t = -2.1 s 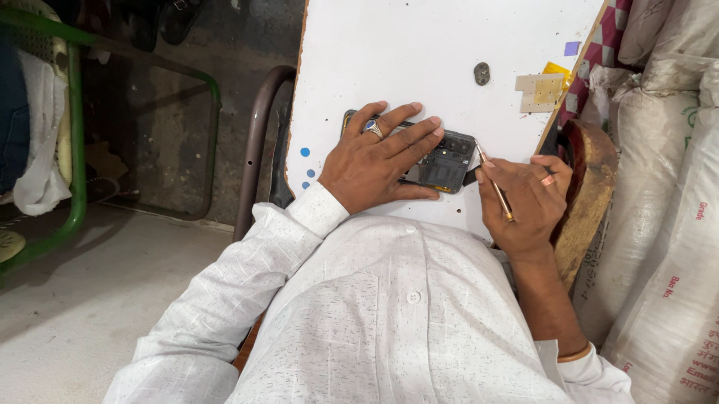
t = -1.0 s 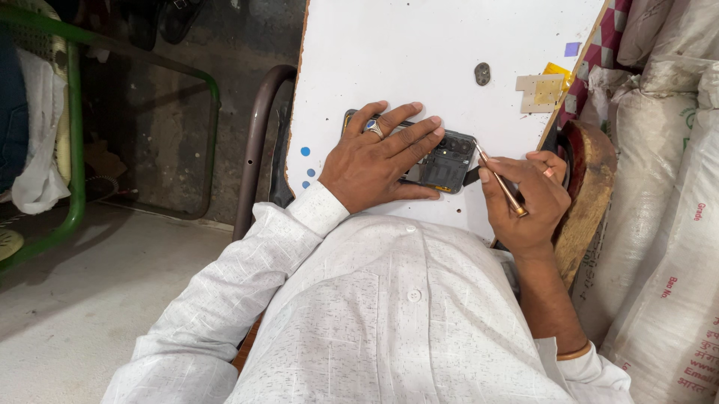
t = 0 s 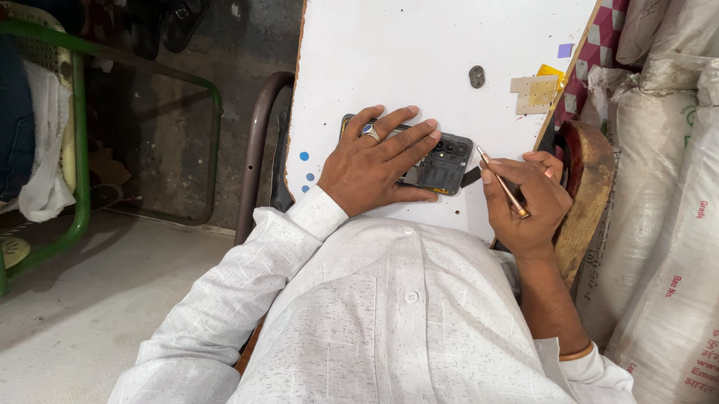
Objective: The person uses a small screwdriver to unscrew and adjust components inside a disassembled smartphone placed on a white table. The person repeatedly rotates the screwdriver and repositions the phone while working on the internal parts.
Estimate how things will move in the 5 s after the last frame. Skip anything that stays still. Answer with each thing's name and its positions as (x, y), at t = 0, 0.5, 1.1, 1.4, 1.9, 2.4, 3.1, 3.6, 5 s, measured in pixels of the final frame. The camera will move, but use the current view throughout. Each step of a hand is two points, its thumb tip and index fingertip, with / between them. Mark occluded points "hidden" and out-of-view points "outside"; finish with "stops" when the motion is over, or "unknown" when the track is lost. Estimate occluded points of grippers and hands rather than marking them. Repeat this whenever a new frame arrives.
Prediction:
small copper-colored screwdriver: (501, 182) (496, 181) (499, 184) (484, 186) (485, 187) (480, 184) (493, 180) (494, 179) (494, 163)
left hand: (432, 208)/(438, 136) (429, 207)/(435, 136) (428, 206)/(436, 136) (428, 206)/(435, 136) (429, 206)/(434, 136) (429, 205)/(434, 134) (429, 206)/(435, 134) (429, 205)/(435, 135) (456, 143)/(462, 120)
right hand: (483, 170)/(489, 169) (478, 174)/(485, 171) (480, 174)/(486, 173) (473, 174)/(478, 169) (472, 175)/(479, 172) (467, 175)/(472, 170) (476, 171)/(485, 165) (477, 171)/(486, 167) (480, 160)/(487, 151)

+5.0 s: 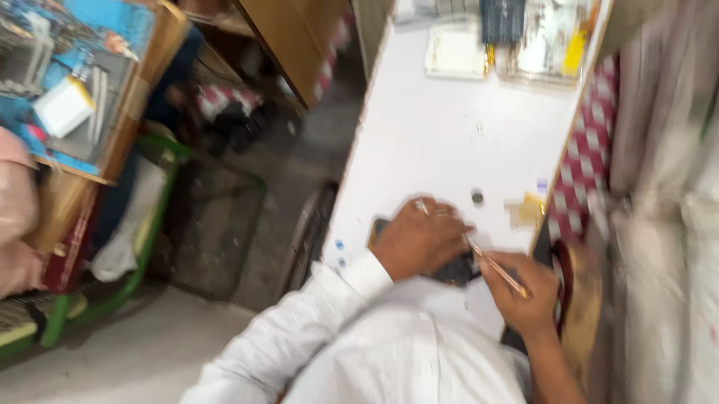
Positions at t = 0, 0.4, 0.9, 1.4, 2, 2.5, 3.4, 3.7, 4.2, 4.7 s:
disassembled black smartphone: (425, 252) (424, 256) (424, 256) (424, 256) (424, 256) (424, 256) (422, 236) (421, 233) (423, 225) (431, 208)
small copper-colored screwdriver: (497, 266) (502, 262) (501, 247) (492, 235) (505, 263) (506, 263) (534, 252) (528, 255) (515, 247) (519, 223)
left hand: (464, 246)/(469, 229) (467, 241)/(462, 235) (486, 199)/(466, 198) (491, 196)/(469, 194) (480, 184)/(474, 179) (478, 186)/(475, 181) (444, 270)/(434, 216) (446, 263)/(428, 204) (450, 256)/(430, 200) (456, 238)/(439, 184)
right hand: (484, 262)/(490, 255) (488, 257)/(492, 248) (488, 232)/(492, 225) (484, 217)/(489, 211) (489, 255)/(493, 247) (492, 255)/(496, 249) (524, 250)/(524, 237) (516, 251)/(513, 246) (500, 245)/(514, 234) (509, 223)/(551, 206)

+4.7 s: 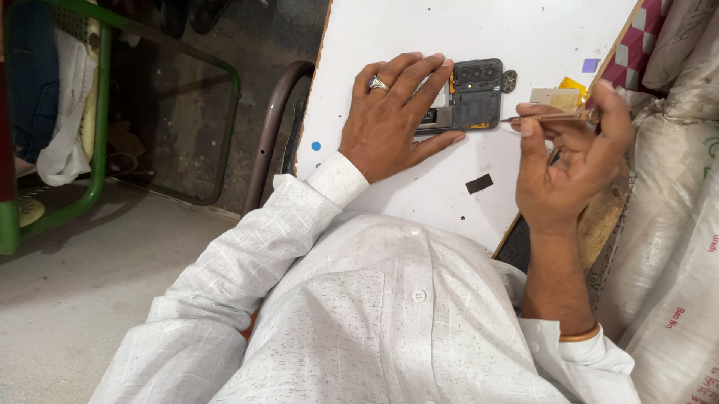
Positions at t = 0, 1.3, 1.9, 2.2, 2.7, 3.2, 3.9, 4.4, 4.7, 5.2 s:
small copper-colored screwdriver: (548, 118) (540, 117) (538, 116) (539, 116) (538, 116) (534, 120) (532, 119) (533, 122) (530, 121) (540, 117)
left hand: (460, 139)/(446, 65) (459, 140)/(446, 66) (460, 139)/(446, 67) (459, 140)/(445, 67) (459, 144)/(447, 65) (351, 106)/(376, 18) (347, 103)/(381, 21) (353, 104)/(384, 23) (363, 104)/(388, 22) (456, 140)/(448, 72)
right hand: (533, 118)/(599, 93) (523, 117)/(573, 92) (524, 121)/(573, 96) (523, 120)/(571, 96) (522, 119)/(571, 95) (514, 120)/(564, 96) (512, 120)/(559, 97) (511, 122)/(563, 101) (514, 119)/(556, 99) (520, 120)/(573, 96)

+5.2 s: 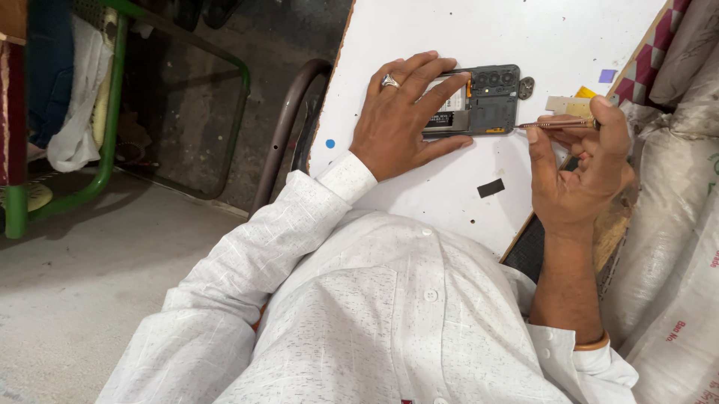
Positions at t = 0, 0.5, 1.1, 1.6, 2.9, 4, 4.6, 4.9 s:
right hand: (535, 127)/(590, 105) (536, 126)/(587, 99) (544, 125)/(607, 101) (543, 123)/(604, 102) (542, 123)/(610, 96) (541, 123)/(607, 96) (523, 125)/(579, 104) (531, 124)/(597, 104)

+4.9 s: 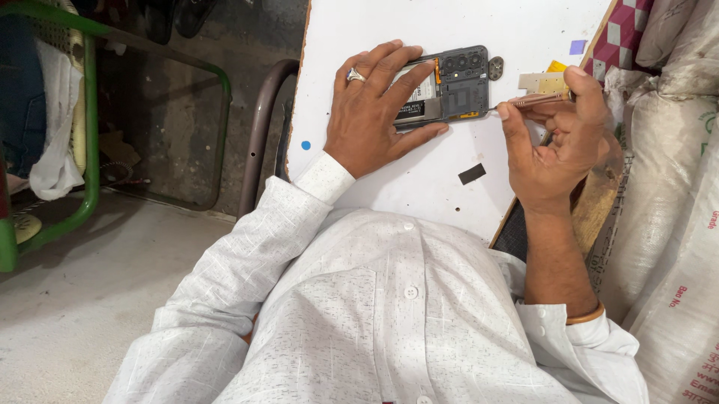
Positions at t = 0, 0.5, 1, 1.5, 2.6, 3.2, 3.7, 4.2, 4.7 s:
right hand: (507, 104)/(568, 78) (499, 111)/(557, 77) (499, 109)/(555, 78) (501, 107)/(554, 77) (498, 112)/(552, 81) (502, 109)/(559, 75) (509, 112)/(569, 77) (515, 106)/(581, 70) (508, 110)/(569, 74)

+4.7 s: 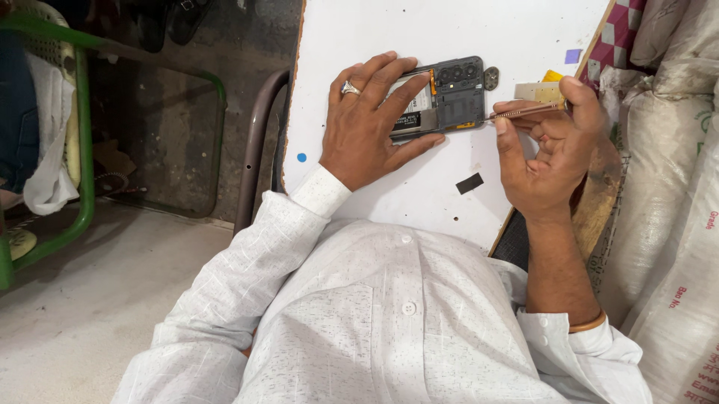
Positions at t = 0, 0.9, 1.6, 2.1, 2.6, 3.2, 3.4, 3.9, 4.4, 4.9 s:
right hand: (504, 119)/(564, 85) (494, 117)/(545, 94) (498, 118)/(554, 86) (498, 118)/(557, 91) (500, 117)/(559, 87) (503, 116)/(567, 81) (500, 118)/(563, 84) (495, 119)/(553, 91) (488, 107)/(537, 70) (498, 114)/(550, 78)

